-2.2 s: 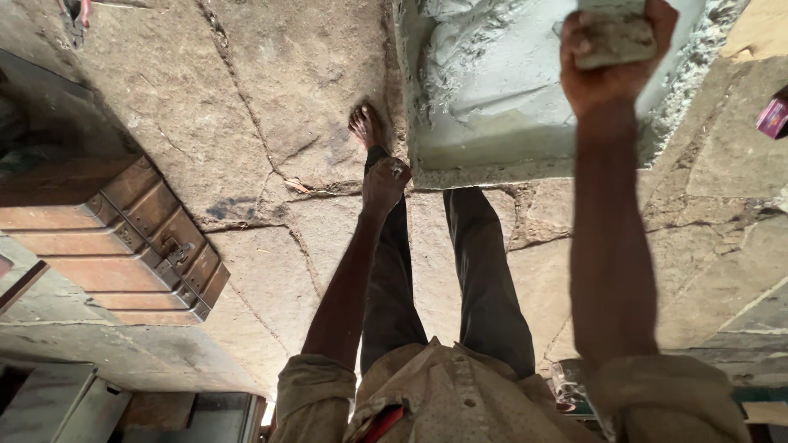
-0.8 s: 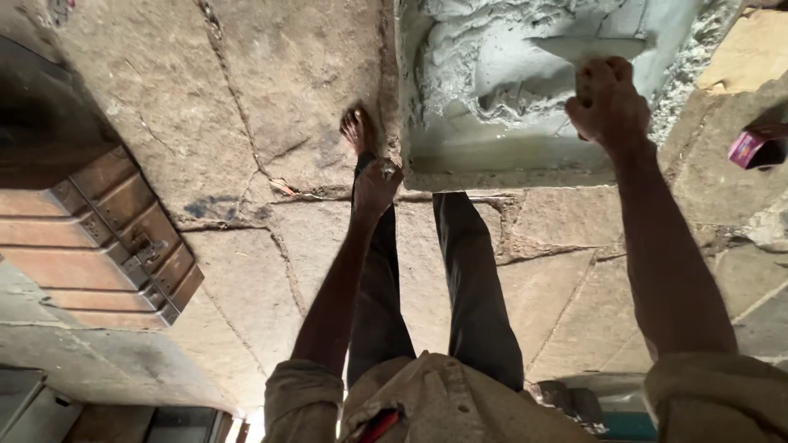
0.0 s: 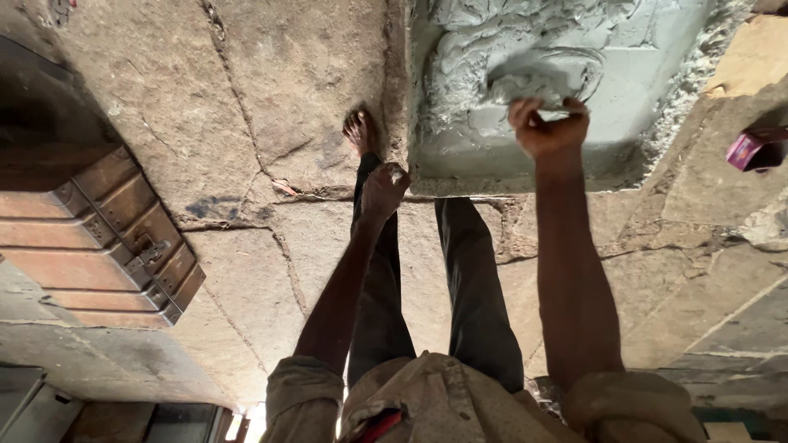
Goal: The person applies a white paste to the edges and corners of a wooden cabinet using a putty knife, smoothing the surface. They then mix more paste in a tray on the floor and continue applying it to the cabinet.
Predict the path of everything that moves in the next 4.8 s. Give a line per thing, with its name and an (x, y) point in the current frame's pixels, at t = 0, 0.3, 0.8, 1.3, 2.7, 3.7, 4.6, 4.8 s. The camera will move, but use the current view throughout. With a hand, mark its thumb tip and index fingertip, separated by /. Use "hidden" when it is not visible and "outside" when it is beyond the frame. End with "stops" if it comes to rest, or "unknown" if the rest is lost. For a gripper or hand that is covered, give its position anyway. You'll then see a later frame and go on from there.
wide putty knife: (545, 101) (612, 59) (555, 87) (562, 88) (569, 96) (547, 100) (557, 88) (593, 128)
left hand: (407, 175)/(404, 173) (405, 173)/(402, 170) (406, 171)/(400, 166) (405, 166)/(397, 162) (400, 169)/(392, 166) (395, 172)/(390, 171) (399, 172)/(387, 163) (396, 180)/(387, 170)
right hand: (562, 97)/(524, 96) (633, 29)/(601, 17) (530, 137)/(543, 93) (541, 152)/(555, 102) (550, 140)/(567, 97) (529, 156)/(544, 107) (530, 143)/(547, 86) (578, 154)/(585, 125)

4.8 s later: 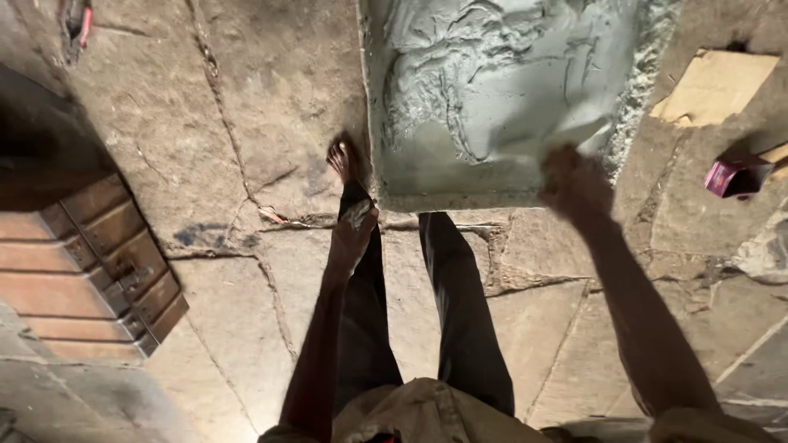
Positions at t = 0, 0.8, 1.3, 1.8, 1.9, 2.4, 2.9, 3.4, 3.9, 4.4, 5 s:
wide putty knife: (560, 148) (514, 74) (533, 171) (484, 192) (488, 191) (501, 82) (510, 86) (507, 99) (534, 158) (564, 186) (493, 187)
lump of pale grey putty: hidden hidden (536, 127) (465, 162) (460, 152) (391, 212) (382, 227) (388, 225) (410, 176) (439, 168) (475, 151)
left hand: (375, 206)/(367, 196) (386, 211)/(379, 195) (420, 138)/(443, 148) (412, 133)/(470, 113) (389, 133)/(456, 107) (353, 183)/(399, 166) (346, 200)/(387, 186) (359, 193)/(392, 181) (395, 145)/(421, 143) (434, 136)/(460, 141) (438, 113)/(477, 95)
right hand: (548, 173)/(552, 146) (499, 138)/(516, 88) (527, 210)/(539, 161) (475, 245)/(486, 195) (482, 237)/(489, 188) (490, 142)/(499, 94) (494, 140)/(509, 94) (491, 150)/(511, 97) (530, 209)/(539, 163) (565, 232)/(557, 180) (485, 237)/(494, 188)

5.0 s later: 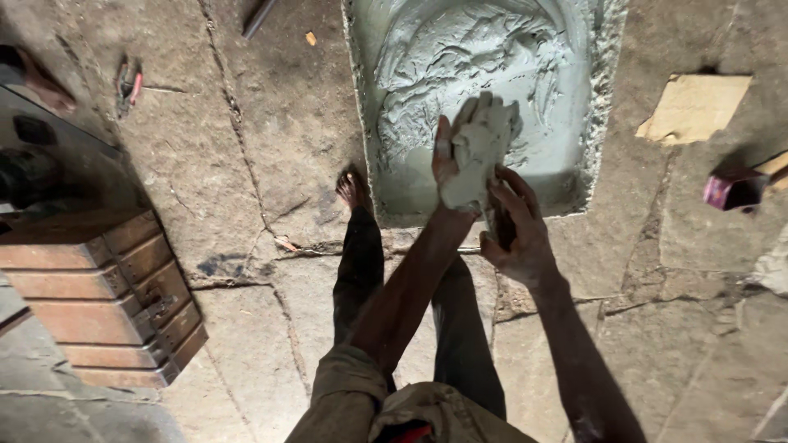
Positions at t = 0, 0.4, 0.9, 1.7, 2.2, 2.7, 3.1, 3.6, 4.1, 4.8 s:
wide putty knife: (495, 185) (523, 171) (567, 210) (506, 228) (492, 180) (478, 181) (489, 92) (497, 106) (503, 111) (575, 207)
lump of pale grey putty: (477, 150) (428, 125) (482, 177) (491, 182) (468, 164) (412, 151) (395, 202) (385, 203) (380, 202) (459, 173)
left hand: (437, 115)/(475, 96) (379, 93)/(430, 65) (447, 135)/(504, 120) (496, 133)/(521, 119) (406, 141)/(448, 108) (378, 119)/(419, 90) (365, 177)/(394, 157) (362, 179)/(392, 163) (357, 184)/(389, 167) (443, 132)/(487, 135)
right hand: (490, 235)/(496, 186) (512, 214)/(520, 163) (578, 247)/(540, 211) (536, 226)/(492, 209) (485, 230)/(501, 170) (485, 218)/(488, 172) (479, 150)/(484, 95) (489, 161)/(495, 110) (494, 162)/(502, 118) (597, 264)/(576, 205)

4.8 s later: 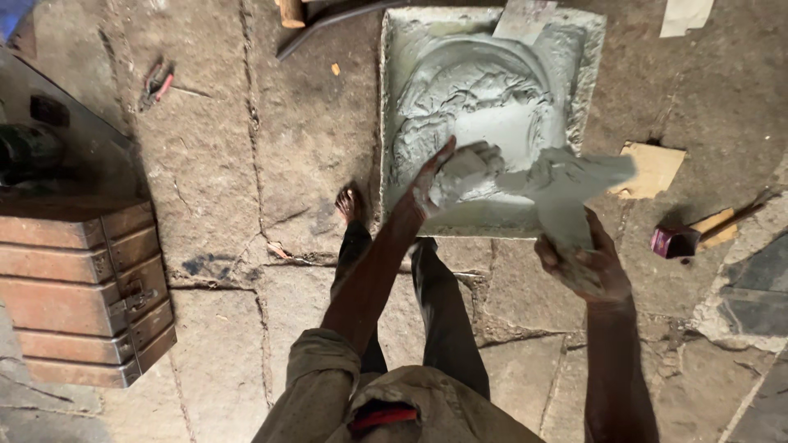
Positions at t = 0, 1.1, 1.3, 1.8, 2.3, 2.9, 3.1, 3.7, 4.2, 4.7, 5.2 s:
wide putty knife: (564, 203) (556, 182) (580, 201) (538, 221) (532, 197) (516, 217) (526, 221) (507, 168) (488, 171) (548, 178) (492, 191)
lump of pale grey putty: (463, 172) (434, 161) (446, 174) (477, 183) (485, 169) (493, 168) (515, 174) (471, 163) (447, 152) (414, 180) (352, 208)
left hand: (452, 133)/(490, 141) (403, 132)/(440, 117) (412, 144)/(462, 132) (442, 133)/(509, 140) (474, 134)/(502, 146) (488, 120)/(513, 129) (521, 133)/(535, 132) (452, 126)/(513, 128) (418, 121)/(464, 94) (394, 140)/(435, 120) (295, 183)/(352, 153)
right hand: (580, 253)/(564, 202) (551, 216)/(558, 185) (597, 234)/(576, 213) (566, 240)/(534, 223) (570, 211)/(529, 190) (549, 213)/(510, 211) (569, 221)/(512, 215) (493, 225)/(517, 171) (477, 235)/(490, 183) (567, 222)/(532, 181) (526, 219)/(488, 206)

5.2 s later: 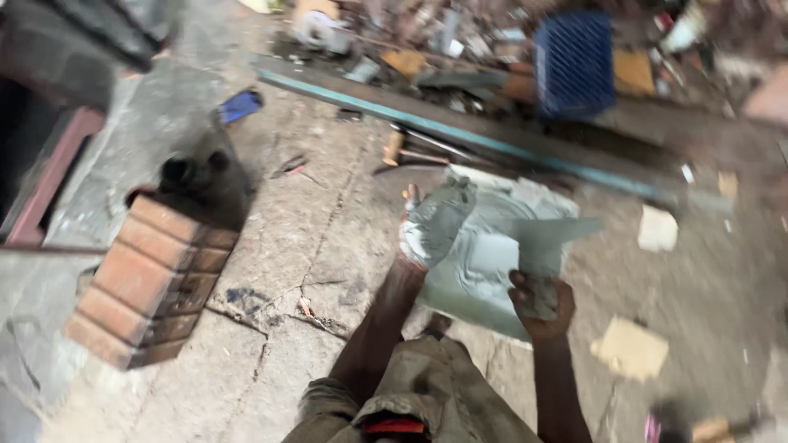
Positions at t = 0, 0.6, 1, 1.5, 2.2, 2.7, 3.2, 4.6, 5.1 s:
wide putty knife: (542, 250) (338, 263) (294, 231) (282, 192) (250, 148) (275, 76) (284, 88) outside hidden
lump of pale grey putty: (441, 219) (313, 232) (186, 253) (170, 234) (117, 151) (84, 124) (37, 42) outside outside
left hand: (413, 188)/(458, 183) (271, 220)/(305, 204) (133, 239)/(155, 209) (125, 224)/(149, 190) (77, 130)/(127, 120) (46, 112)/(80, 99) (1, 26)/(35, 20) outside outside
right hand: (563, 278)/(536, 261) (360, 293)/(352, 256) (303, 260)/(310, 249) (306, 214)/(285, 199) (260, 130)/(257, 144) (278, 67)/(271, 80) (280, 78)/(282, 89) outside outside

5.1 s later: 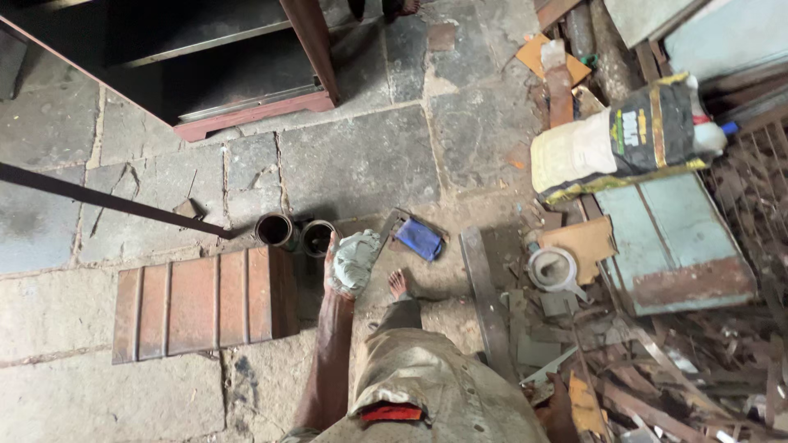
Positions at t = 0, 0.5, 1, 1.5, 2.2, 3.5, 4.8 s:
lump of pale grey putty: (356, 258) (324, 176) (333, 110) (341, 59) (305, 13) (343, 24) outside
left hand: (329, 234)/(357, 232) (301, 153)/(322, 150) (307, 93)/(326, 86) (312, 45)/(329, 32) (278, 21)/(286, 9) (322, 43)/(321, 24) outside
right hand: (542, 358)/(529, 363) (506, 203)/(496, 216) (497, 61)/(494, 75) outside outside outside outside

